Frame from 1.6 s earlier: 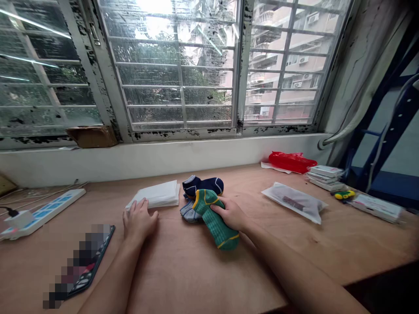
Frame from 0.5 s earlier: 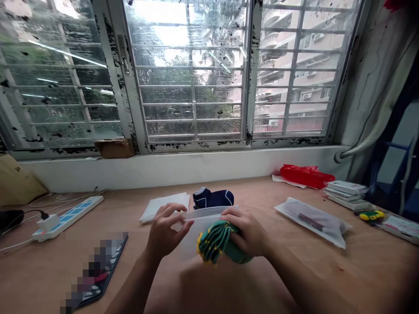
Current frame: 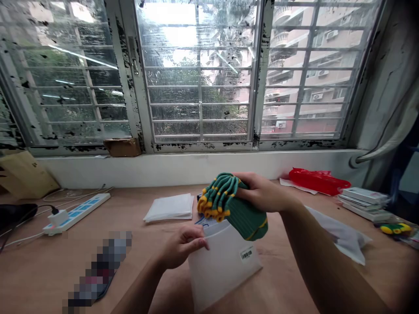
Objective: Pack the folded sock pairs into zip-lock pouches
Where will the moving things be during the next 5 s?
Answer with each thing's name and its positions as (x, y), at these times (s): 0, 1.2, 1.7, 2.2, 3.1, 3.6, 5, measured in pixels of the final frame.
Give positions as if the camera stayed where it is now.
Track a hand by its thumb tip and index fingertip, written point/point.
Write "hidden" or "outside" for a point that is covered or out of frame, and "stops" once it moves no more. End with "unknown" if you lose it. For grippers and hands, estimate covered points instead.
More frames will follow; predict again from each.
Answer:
green socks with yellow trim: (234, 207) (236, 217) (233, 219) (231, 205) (231, 195) (220, 201) (213, 204)
frosted zip-lock pouch: (223, 260) (223, 250) (224, 241) (217, 217) (224, 203) (218, 201) (215, 204)
left hand: (210, 241)/(208, 253) (209, 238)/(208, 239) (204, 221)/(199, 213) (204, 193)/(201, 195) (223, 180)/(223, 179) (224, 182)/(225, 185) (218, 175)/(217, 179)
right hand: (226, 190)/(217, 189) (228, 213)/(217, 208) (220, 220)/(218, 215) (219, 201)/(214, 196) (222, 202)/(225, 204) (209, 197)/(216, 202) (207, 202)/(206, 201)

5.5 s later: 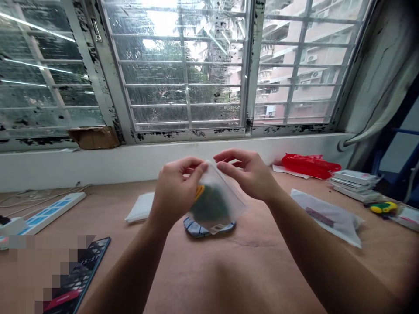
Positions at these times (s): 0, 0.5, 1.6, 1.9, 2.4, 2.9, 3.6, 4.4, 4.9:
green socks with yellow trim: (209, 202) (190, 196) (305, 207) (317, 208) (312, 220) stops
grey socks with blue trim: (206, 229) (206, 229) (206, 229) (206, 229) (206, 229) (199, 230) (197, 233) (211, 243) (232, 248)
frosted zip-lock pouch: (213, 199) (191, 194) (301, 163) (311, 209) (311, 223) stops
left hand: (207, 165)/(209, 169) (182, 152)/(184, 156) (180, 190)/(177, 195) (185, 212)/(184, 212) (192, 236)/(197, 219) (197, 235)/(193, 207) (197, 223)/(196, 213) (197, 219)/(202, 211) (169, 216)/(166, 213)
right hand: (217, 164)/(215, 162) (217, 181)/(215, 186) (301, 178)/(293, 161) (288, 213)/(287, 202) (244, 217)/(242, 203) (212, 244)/(209, 219) (217, 219)/(209, 213) (212, 232)/(211, 220) (221, 225)/(224, 227)

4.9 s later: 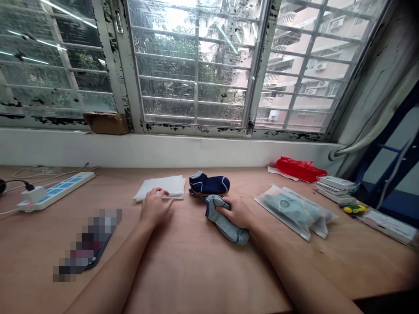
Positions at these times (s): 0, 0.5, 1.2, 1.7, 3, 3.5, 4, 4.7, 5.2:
grey socks with blue trim: (226, 221) (223, 223) (210, 218) (212, 216) (206, 180) (204, 181) (216, 192) (211, 190) (205, 187)
frosted zip-lock pouch: (160, 187) (157, 176) (204, 199) (204, 203) (207, 210) (207, 213) (214, 209) (209, 194) (210, 191)
left hand: (173, 199)/(169, 196) (157, 189)/(156, 177) (193, 205)/(201, 199) (191, 202)/(196, 199) (197, 207)/(200, 212) (196, 205)/(199, 209) (191, 195)/(188, 194) (194, 172)/(191, 175) (197, 171)/(196, 172)
right hand: (218, 208)/(220, 210) (215, 211)/(219, 214) (213, 216)/(209, 209) (214, 213)/(209, 207) (207, 172)/(202, 170) (207, 176)/(203, 175) (222, 189)/(213, 188) (214, 188)/(209, 187) (209, 185)/(212, 188)

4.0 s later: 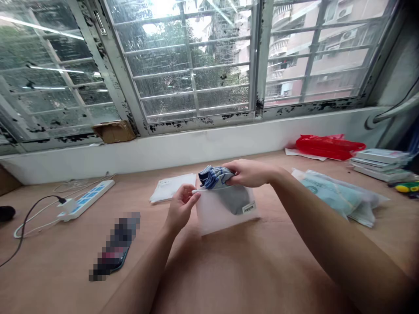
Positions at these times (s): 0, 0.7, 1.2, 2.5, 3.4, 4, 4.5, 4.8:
grey socks with blue trim: (226, 188) (220, 186) (216, 183) (223, 198) (203, 191) (306, 179) (300, 180) (304, 181)
frosted zip-lock pouch: (225, 207) (214, 194) (216, 190) (226, 196) (205, 191) (317, 182) (307, 185) (311, 187)
left hand: (199, 193)/(197, 192) (197, 170)/(194, 173) (199, 168)/(199, 169) (207, 168)/(207, 170) (177, 167)/(177, 169) (193, 189)/(192, 189) (196, 195)/(196, 194) (195, 195)/(196, 194)
right hand: (232, 183)/(222, 184) (221, 184)/(217, 183) (216, 181)/(219, 184) (211, 167)/(211, 170) (214, 197)/(217, 189) (304, 192)/(310, 190) (306, 190)/(302, 173) (303, 177)/(300, 165)

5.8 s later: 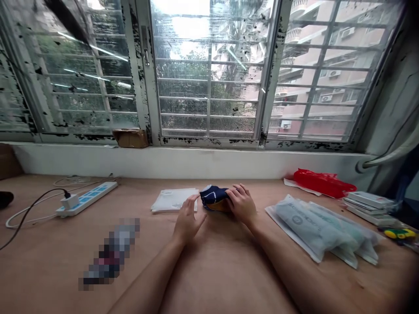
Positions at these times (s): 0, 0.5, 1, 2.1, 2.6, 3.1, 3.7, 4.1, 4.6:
navy socks with white trim: (215, 195) (219, 200) (227, 193) (235, 193) (250, 191) (261, 228) (261, 219) (257, 223) (251, 206)
frosted zip-lock pouch: (174, 200) (174, 200) (174, 200) (174, 200) (174, 200) (174, 200) (174, 200) (182, 194) (204, 201)
left hand: (203, 214)/(201, 196) (207, 213)/(216, 199) (212, 195)/(221, 193) (213, 192)/(222, 190) (234, 185)/(231, 181) (213, 195)/(210, 197) (174, 210)/(177, 204) (169, 190)/(170, 190) (208, 184)/(207, 186)
right hand: (227, 199)/(223, 193) (229, 207)/(225, 196) (237, 200)/(228, 191) (231, 204)/(232, 192) (239, 198)/(240, 183) (238, 217)/(234, 215) (244, 203)/(241, 208) (241, 203)/(238, 207) (225, 204)/(222, 202)

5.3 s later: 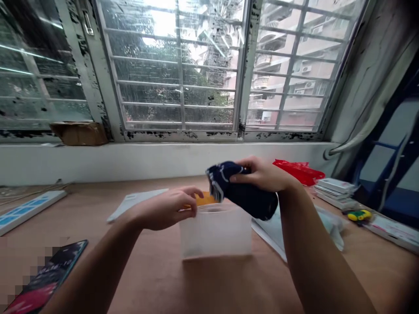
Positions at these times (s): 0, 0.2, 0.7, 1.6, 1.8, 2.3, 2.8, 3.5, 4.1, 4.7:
navy socks with white trim: (242, 189) (229, 162) (213, 174) (218, 199) (221, 205) (215, 195) (206, 200) (193, 206) (187, 211) (181, 207)
frosted zip-lock pouch: (215, 232) (214, 252) (221, 228) (203, 221) (204, 230) (204, 205) (198, 204) (191, 207) (190, 210) (176, 208)
left hand: (196, 215)/(193, 222) (199, 218)/(200, 228) (203, 218)/(202, 230) (194, 214)/(199, 220) (189, 214)/(193, 220) (196, 182)/(192, 184) (196, 177)/(192, 179) (199, 179)/(198, 181) (189, 173)/(189, 178) (177, 167)/(176, 169)
right hand: (230, 180)/(225, 179) (233, 145)/(227, 144) (212, 160)/(207, 153) (218, 197)/(209, 192) (223, 204)/(212, 202) (213, 193)/(209, 187) (202, 185)/(202, 187) (190, 202)/(195, 203) (199, 189)/(195, 193) (196, 185)/(196, 188)

